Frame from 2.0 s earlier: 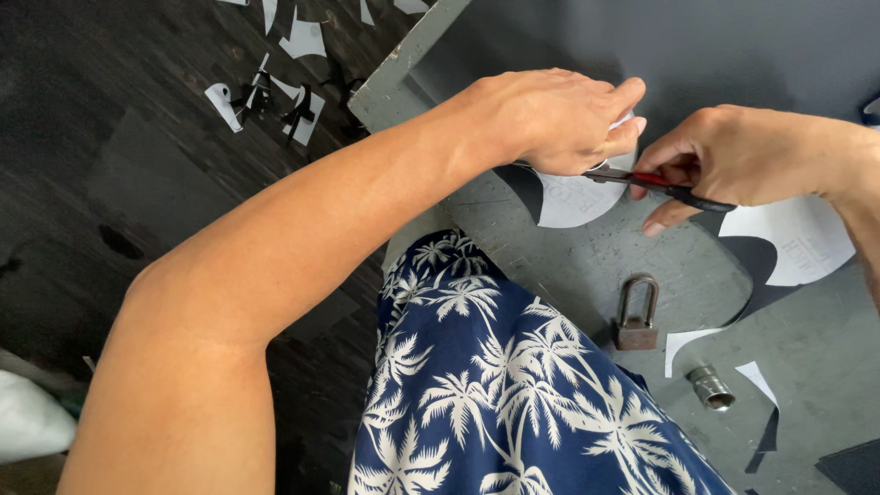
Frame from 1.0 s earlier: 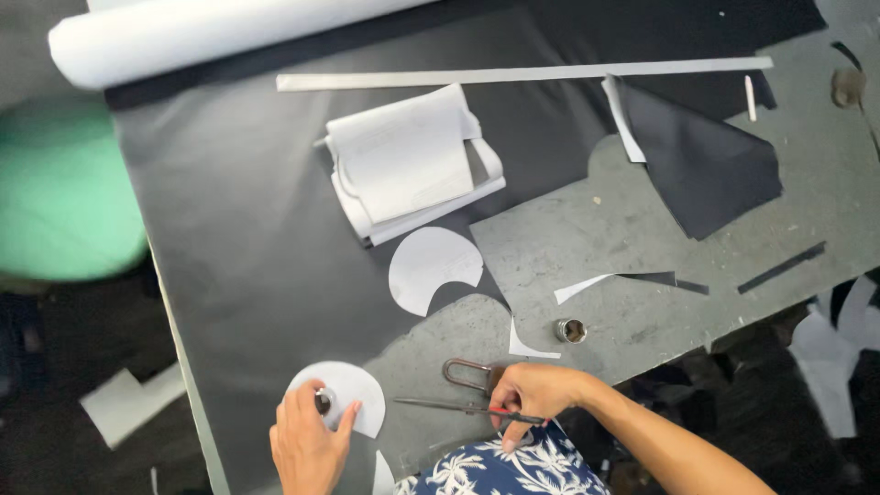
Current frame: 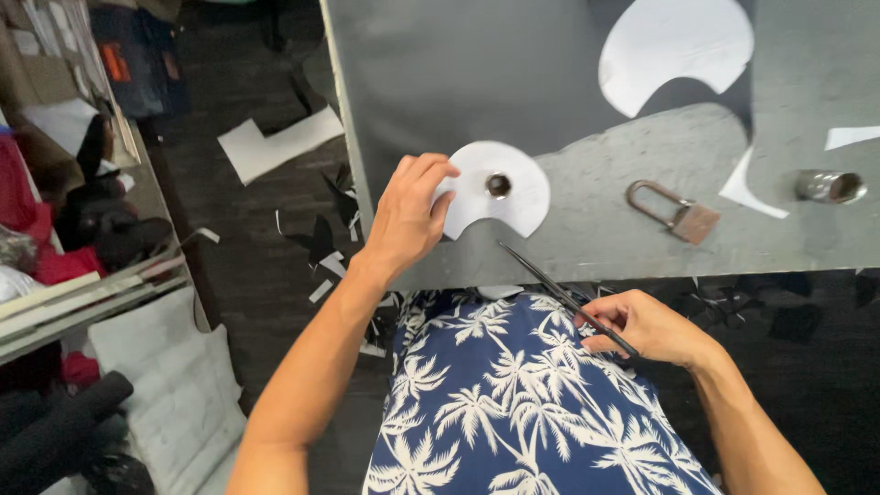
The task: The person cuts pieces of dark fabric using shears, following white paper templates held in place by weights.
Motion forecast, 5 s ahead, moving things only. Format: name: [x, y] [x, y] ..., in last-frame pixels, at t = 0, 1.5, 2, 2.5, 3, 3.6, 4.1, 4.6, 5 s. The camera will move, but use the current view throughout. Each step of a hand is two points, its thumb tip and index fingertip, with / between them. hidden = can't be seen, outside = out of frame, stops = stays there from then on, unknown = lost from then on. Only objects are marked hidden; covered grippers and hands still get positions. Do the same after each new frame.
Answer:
shears with red and black handles: [567, 300] [554, 298] [541, 300] [512, 314] [484, 320] [536, 304] [537, 295] [496, 318] [484, 327]
white crescent paper template: [495, 186] [524, 215] stops
left hand: [451, 199]/[454, 176] [476, 232]/[488, 211] [477, 236]/[489, 213] [472, 225]/[487, 216] [472, 225]/[485, 218] [471, 224]/[484, 220] [467, 223]/[481, 220] [468, 227]/[481, 222] [475, 234]/[488, 218]
right hand: [581, 351]/[573, 334] [560, 350]/[563, 321] [551, 359]/[552, 330] [510, 370]/[514, 348] [467, 383]/[478, 372] [548, 359]/[552, 338] [551, 350]/[556, 326] [491, 373]/[493, 354] [468, 374]/[474, 358]

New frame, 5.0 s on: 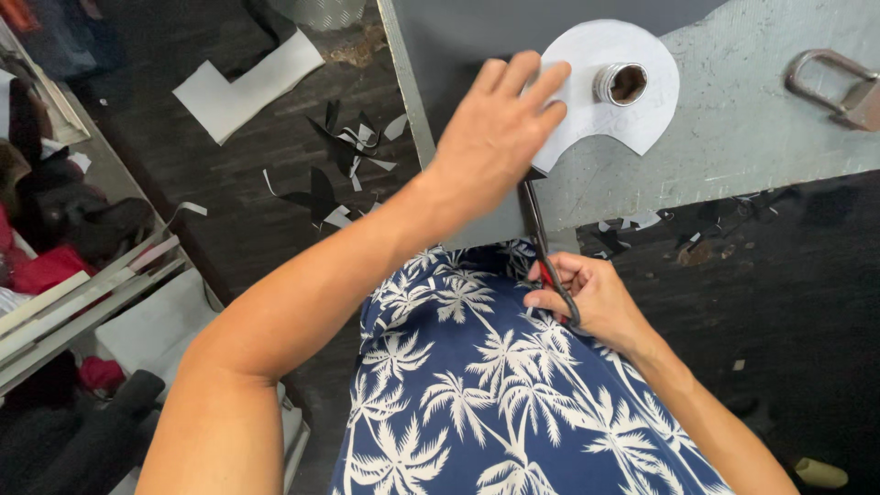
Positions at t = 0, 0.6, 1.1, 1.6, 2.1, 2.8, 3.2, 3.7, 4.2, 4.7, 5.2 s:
shears with red and black handles: [542, 247] [531, 223] [510, 224] [498, 218] [495, 212] [491, 208] [489, 208] [484, 209] [485, 207] [480, 204] [468, 202]
left hand: [529, 133]/[546, 110] [582, 193]/[574, 161] [586, 195]/[576, 165] [583, 201]/[577, 176] [578, 205]/[572, 175] [575, 208]/[573, 175] [571, 209]/[571, 179] [573, 211]/[571, 180] [571, 211]/[568, 180] [570, 210]/[569, 178] [561, 221]/[562, 182]
right hand: [526, 301]/[531, 283] [511, 303]/[515, 306] [489, 303]/[487, 270] [461, 271]/[467, 261] [457, 243]/[467, 250] [453, 221]/[463, 233] [451, 218]/[462, 227] [449, 218]/[457, 227] [450, 211]/[455, 223] [446, 200]/[451, 207] [436, 185]/[442, 197]

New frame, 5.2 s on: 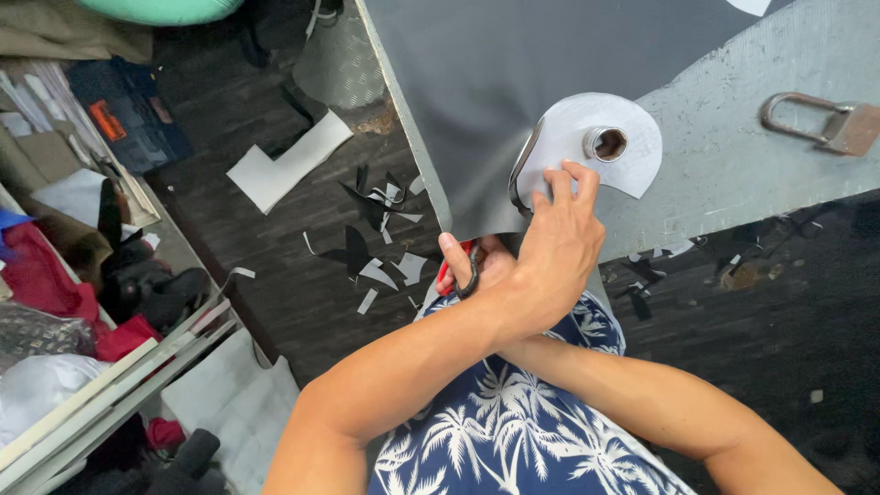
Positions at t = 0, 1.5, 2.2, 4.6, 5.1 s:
shears with red and black handles: [473, 247] [455, 232] [535, 285] outside outside
white crescent paper template: [591, 146] [591, 146] [570, 153] [372, 185] [466, 117]
left hand: [562, 252]/[555, 216] [556, 251]/[549, 223] [535, 207]/[523, 194] [388, 188]/[355, 177] [494, 132]/[444, 113]
right hand: [441, 238]/[450, 246] [421, 213]/[422, 223] [528, 332]/[550, 318] outside unknown

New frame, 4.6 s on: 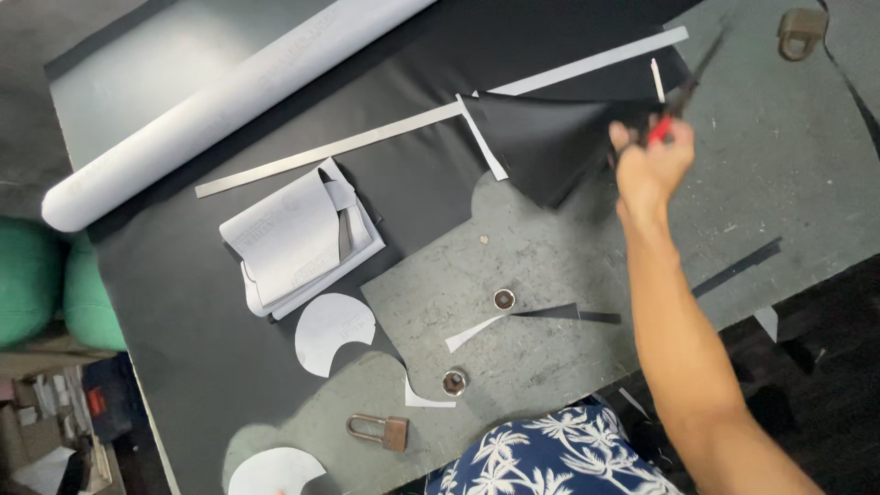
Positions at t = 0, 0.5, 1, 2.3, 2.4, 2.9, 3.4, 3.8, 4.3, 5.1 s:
shears with red and black handles: [677, 104] [724, 176] [769, 244] [722, 252] [665, 235] [528, 313] [500, 329] [475, 312] [489, 282] [314, 338]
white crescent paper template: [275, 474] [291, 436] [333, 353] [627, 245] [518, 286] stops
metal socket weight: [505, 300] [505, 300] [505, 300] [505, 300] [505, 300] [505, 300] [505, 300] [505, 300] [496, 304] [336, 347]
dark fabric pieces with chalk mark: [557, 140] [593, 68] [612, 198] [453, 265] stops
stack of folded white sheets: [298, 237] [298, 237] [298, 237] [298, 237] [298, 237] [288, 268] [208, 267] [168, 331] stops
left hand: [286, 474]/[262, 473] [300, 449]/[271, 445] [357, 359]/[327, 345] [315, 399]/[306, 383] [303, 400]/[288, 387] [324, 323]/[299, 286] [265, 303]/[246, 266] [274, 374]/[245, 354] [321, 381]/[295, 358] [327, 384]/[300, 362]
right hand: [611, 134]/[648, 120] [673, 10]/outside [699, 255]/[747, 252] [682, 260]/[697, 248] [633, 277]/[659, 254] [517, 353]/[541, 320] [481, 364]/[511, 337] [476, 353]/[495, 323] [485, 324]/[502, 290] [335, 363]/[321, 334]

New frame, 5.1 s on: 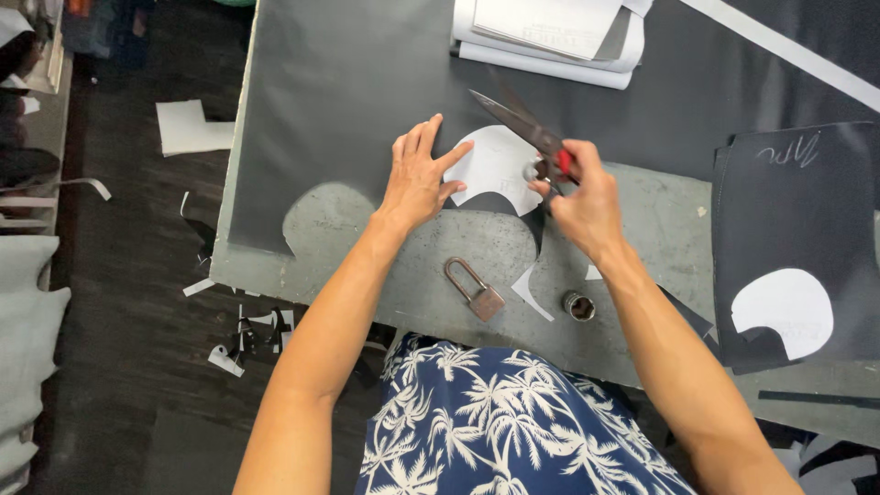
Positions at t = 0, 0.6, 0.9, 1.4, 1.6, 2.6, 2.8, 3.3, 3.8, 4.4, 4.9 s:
shears with red and black handles: [546, 144] [566, 164] [614, 280] [555, 144] [544, 138] [506, 238] [504, 231] [500, 228] [500, 225] [503, 230] [507, 234]
metal socket weight: [536, 170] [488, 139] [492, 137] [492, 151] [489, 155] [515, 117] stops
metal socket weight: [579, 307] [579, 307] [588, 281] [546, 162] [535, 157] [570, 119] stops
left hand: [462, 188]/[471, 144] [465, 178]/[469, 128] [488, 172]/[492, 109] [491, 166]/[499, 133] [494, 171]/[499, 136] [557, 181]/[567, 167] [559, 179]/[569, 165] [558, 178]/[567, 163] [557, 177]/[566, 162] [551, 176]/[559, 164] [550, 176]/[557, 164]
right hand: [533, 185]/[561, 148] [555, 213]/[587, 175] [586, 305]/[627, 287] [534, 179]/[571, 149] [533, 179]/[567, 145] [462, 253]/[459, 256] [459, 241]/[456, 246] [456, 231]/[453, 238] [452, 229]/[451, 236] [458, 234]/[459, 243] [463, 245]/[464, 255]

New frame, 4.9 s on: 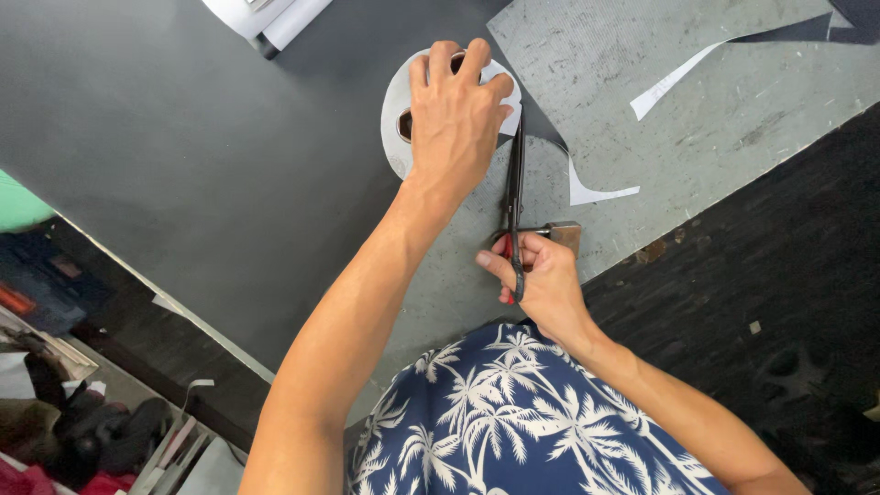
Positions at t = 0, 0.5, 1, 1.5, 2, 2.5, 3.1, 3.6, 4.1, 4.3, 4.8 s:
shears with red and black handles: [514, 206] [573, 178] [556, 190] [482, 201] [475, 206] [545, 198] [585, 173] [609, 161] [610, 149] [603, 137] [620, 99]
left hand: [506, 109]/[502, 93] [502, 108]/[501, 90] [502, 105]/[501, 85] [482, 104]/[506, 91] [490, 108]/[508, 98] [500, 98]/[524, 83] [529, 86]/[549, 69] [533, 92]/[556, 69] [517, 98]/[522, 4] [509, 114]/[485, 17] [515, 91]/[492, 46]
right hand: [482, 259]/[493, 258] [575, 248]/[584, 233] [544, 252]/[555, 247] [452, 240]/[449, 244] [447, 235]/[438, 243] [521, 245]/[523, 245] [568, 230]/[574, 230] [599, 218]/[606, 215] [609, 211]/[617, 201] [610, 201]/[615, 186] [638, 167]/[648, 147]

